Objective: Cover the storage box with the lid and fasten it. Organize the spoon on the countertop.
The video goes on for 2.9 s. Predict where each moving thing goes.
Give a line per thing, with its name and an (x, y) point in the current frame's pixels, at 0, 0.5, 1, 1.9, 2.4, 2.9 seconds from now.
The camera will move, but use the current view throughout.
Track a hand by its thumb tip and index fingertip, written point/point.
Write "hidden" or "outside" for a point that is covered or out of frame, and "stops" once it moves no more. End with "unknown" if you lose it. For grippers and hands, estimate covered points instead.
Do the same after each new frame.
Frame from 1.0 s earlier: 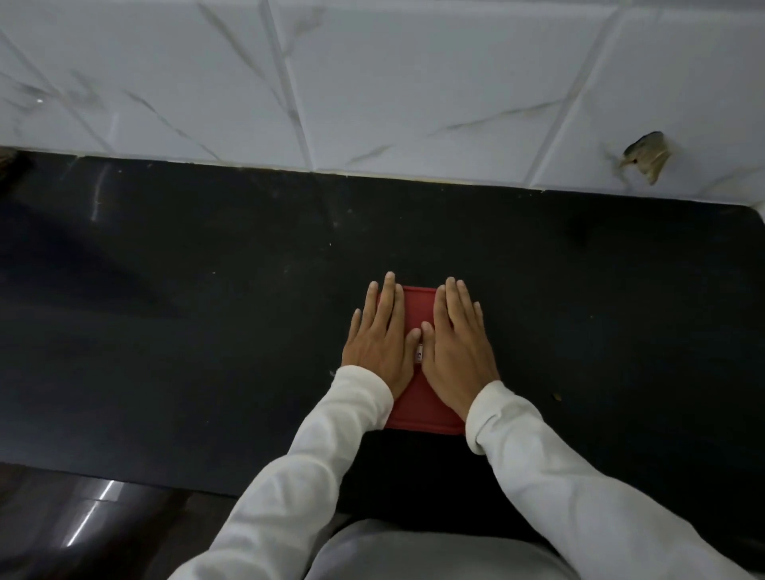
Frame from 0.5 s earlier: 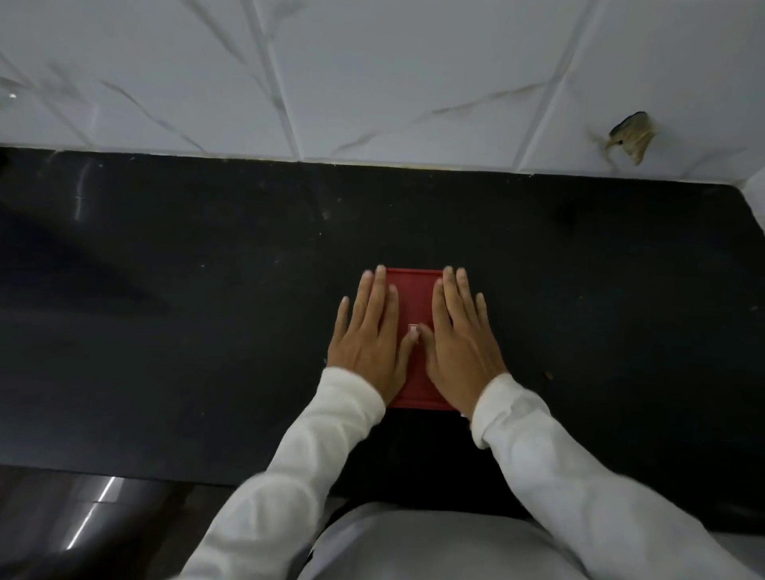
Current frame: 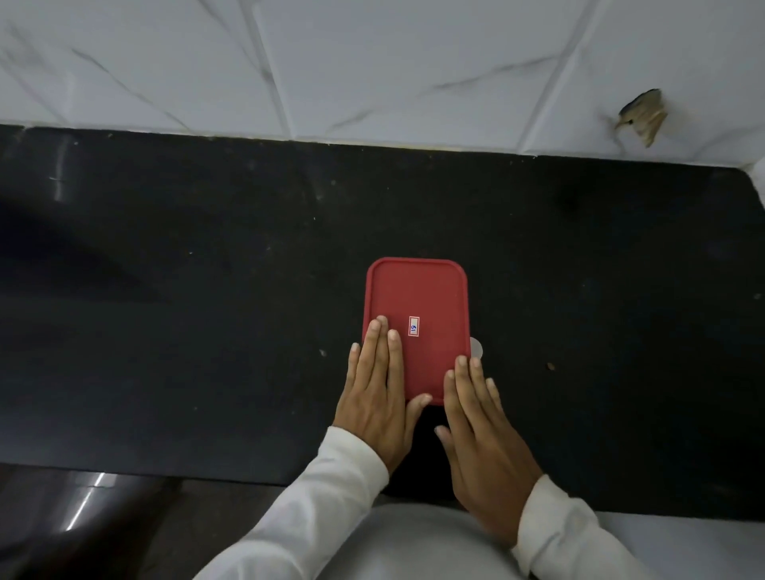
small white plastic spoon: (476, 352) (476, 352) (476, 352) (504, 346) (508, 341) (501, 337)
left hand: (427, 382)/(390, 337) (412, 303)/(390, 257) (489, 398)/(495, 380) (515, 373)/(513, 356) (511, 353)/(527, 355) (504, 371)/(498, 350)
right hand: (439, 426)/(451, 379) (427, 305)/(447, 272) (504, 373)/(505, 355) (518, 385)/(536, 395) (521, 373)/(518, 362) (505, 362)/(506, 357)

